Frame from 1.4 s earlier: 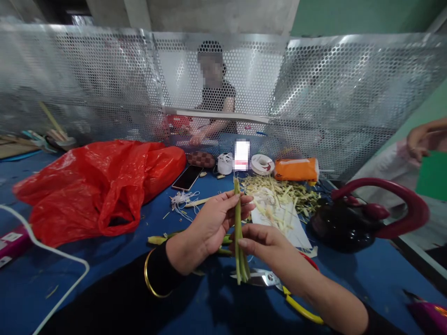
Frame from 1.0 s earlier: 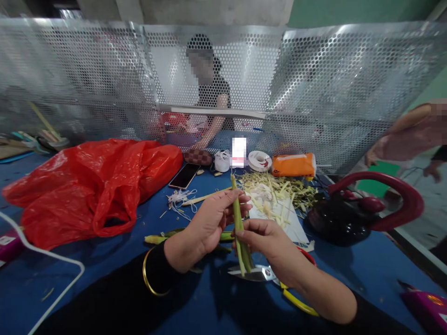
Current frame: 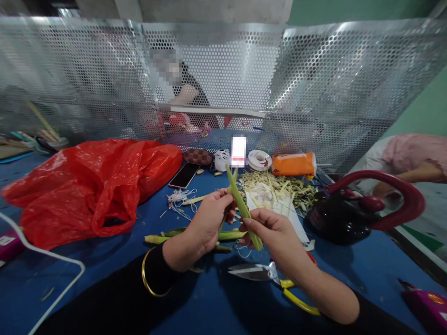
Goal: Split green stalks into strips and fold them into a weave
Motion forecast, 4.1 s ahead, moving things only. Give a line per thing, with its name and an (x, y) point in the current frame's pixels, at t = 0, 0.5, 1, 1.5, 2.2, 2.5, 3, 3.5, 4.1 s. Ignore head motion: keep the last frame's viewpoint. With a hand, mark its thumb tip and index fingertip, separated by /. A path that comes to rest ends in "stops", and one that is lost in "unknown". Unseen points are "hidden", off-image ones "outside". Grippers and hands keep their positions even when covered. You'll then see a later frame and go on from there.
bunch of green leaf strips: (242, 208) (243, 206) (241, 211) (238, 211) (248, 212) (234, 212) (230, 207) (235, 198) (237, 196)
left hand: (238, 195)/(239, 199) (244, 191)/(236, 199) (247, 192)/(240, 198) (243, 188)/(244, 197) (245, 192)/(251, 201) (238, 197)/(245, 196) (232, 191)/(236, 189) (250, 203)/(248, 199) (245, 204)/(249, 199)
right hand: (242, 218)/(243, 224) (249, 210)/(248, 222) (244, 216)/(250, 228) (270, 197)/(264, 200) (248, 213)/(252, 220) (258, 205)/(259, 217) (238, 231)/(241, 235) (249, 221)/(252, 230) (256, 214)/(257, 221)

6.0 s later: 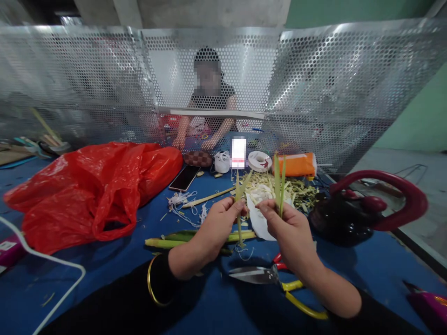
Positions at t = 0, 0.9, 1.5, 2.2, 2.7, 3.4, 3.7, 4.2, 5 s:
bunch of green leaf strips: (240, 205) (259, 207) (259, 220) (251, 234) (259, 213) (259, 215) (256, 207) (244, 222) (235, 221)
left hand: (248, 200)/(248, 212) (264, 215)/(268, 228) (266, 219)/(275, 235) (266, 218)/(262, 228) (263, 212)/(258, 223) (260, 210)/(255, 222) (257, 208)/(254, 220) (246, 198)/(247, 205) (236, 197)/(242, 203)
right hand: (260, 205)/(259, 209) (263, 200)/(271, 210) (265, 197)/(274, 207) (259, 205)/(268, 215) (259, 206)/(269, 221) (259, 205)/(264, 213) (261, 201)/(261, 210) (248, 214)/(246, 239) (237, 231)/(244, 245)

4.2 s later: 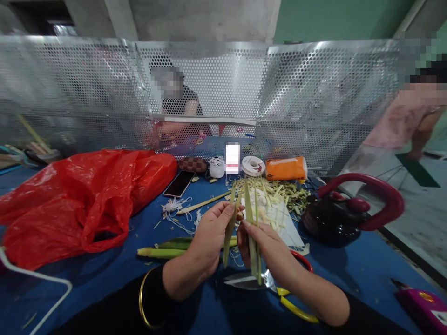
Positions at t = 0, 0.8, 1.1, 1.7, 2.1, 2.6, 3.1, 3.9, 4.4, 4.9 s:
bunch of green leaf strips: (237, 228) (229, 227) (228, 228) (235, 242) (235, 245) (235, 247) (243, 228) (249, 222) (251, 225) (246, 227)
left hand: (239, 203)/(241, 211) (230, 203)/(236, 209) (228, 203)/(233, 207) (241, 216)/(243, 221) (245, 218)/(245, 224) (246, 217)/(247, 225) (249, 215)/(247, 223) (250, 222)/(255, 239) (249, 225)/(250, 240) (241, 209)/(250, 226)
right hand: (241, 220)/(240, 245) (231, 237)/(238, 251) (253, 215)/(242, 230) (242, 221)/(229, 216) (235, 225)/(231, 228) (244, 217)/(246, 223) (247, 215)/(253, 223) (249, 218)/(252, 221) (255, 223)/(255, 226) (275, 207)/(281, 215)

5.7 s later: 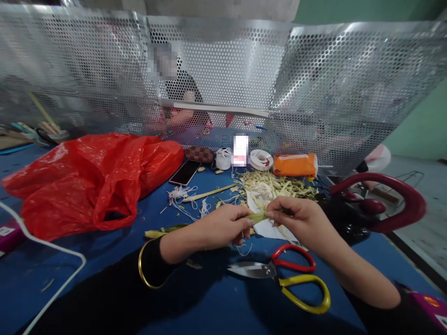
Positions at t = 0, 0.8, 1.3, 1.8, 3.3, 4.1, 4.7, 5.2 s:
bunch of green leaf strips: (253, 219) (255, 214) (257, 220) (239, 237) (234, 215) (243, 235) (240, 234) (226, 216)
left hand: (259, 223)/(253, 233) (259, 208)/(253, 228) (261, 223)/(261, 234) (264, 215)/(262, 224) (232, 185)/(236, 183) (265, 211)/(267, 224) (269, 217)/(264, 228) (251, 198)/(250, 205)
right hand: (267, 212)/(271, 220) (264, 213)/(261, 212) (265, 217)/(264, 226) (264, 212)/(262, 209) (234, 265)/(237, 256) (262, 208)/(271, 221) (262, 210)/(266, 221) (284, 206)/(283, 209)

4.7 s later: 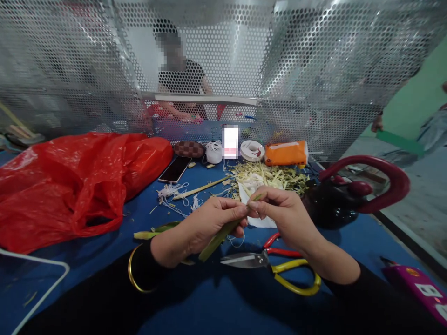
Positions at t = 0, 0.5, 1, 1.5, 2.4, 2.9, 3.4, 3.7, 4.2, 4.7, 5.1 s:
bunch of green leaf strips: (227, 229) (212, 212) (218, 214) (218, 218) (219, 214) (226, 227) (231, 216) (238, 214) (241, 215) (239, 210) (243, 229)
thin pale tying strip: hidden hidden (266, 202) (267, 201) (275, 179) (250, 202) (254, 219) (251, 208) (249, 208) (251, 217) (254, 219)
left hand: (256, 209)/(252, 221) (238, 191)/(237, 198) (240, 196)/(240, 203) (239, 197)/(239, 205) (239, 195)/(238, 202) (248, 203)/(248, 210) (249, 206)/(247, 214) (251, 208)/(250, 218) (253, 211)/(250, 221) (250, 209)/(248, 218) (252, 229)/(253, 244)
right hand: (249, 202)/(254, 213) (273, 196)/(273, 199) (268, 203)/(269, 206) (265, 201)/(272, 201) (278, 184)/(276, 179) (256, 203)/(254, 200) (256, 218)/(260, 225) (255, 206)/(260, 216) (250, 205)/(256, 212) (253, 214)/(258, 219) (257, 212)/(261, 221)

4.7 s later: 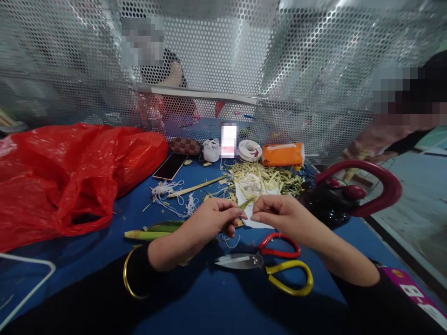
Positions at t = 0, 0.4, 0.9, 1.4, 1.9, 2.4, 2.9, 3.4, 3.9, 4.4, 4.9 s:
bunch of green leaf strips: (236, 211) (239, 231) (236, 203) (237, 218) (245, 215) (237, 204) (237, 205) (245, 238) (238, 199) (236, 200) (236, 206)
thin pale tying strip: (248, 219) (251, 220) (247, 207) (246, 212) (246, 218) (238, 212) (239, 213) (246, 221) (240, 206) (236, 207) (235, 212)
left hand: (247, 210)/(245, 219) (249, 231)/(249, 246) (240, 203)/(245, 212) (234, 216)/(239, 222) (245, 220)/(247, 223) (234, 206)/(241, 213) (235, 205)/(241, 210) (237, 234)/(244, 243) (236, 203)/(240, 202) (233, 203)/(238, 205) (230, 207)/(234, 211)
right hand: (250, 215)/(255, 221) (254, 214)/(258, 223) (251, 202)/(257, 213) (249, 223)/(244, 230) (244, 208)/(252, 218) (247, 222)/(246, 233) (242, 231)/(242, 247) (249, 210)/(253, 225) (242, 211)/(248, 224) (244, 221)/(243, 234) (241, 226)/(238, 237)

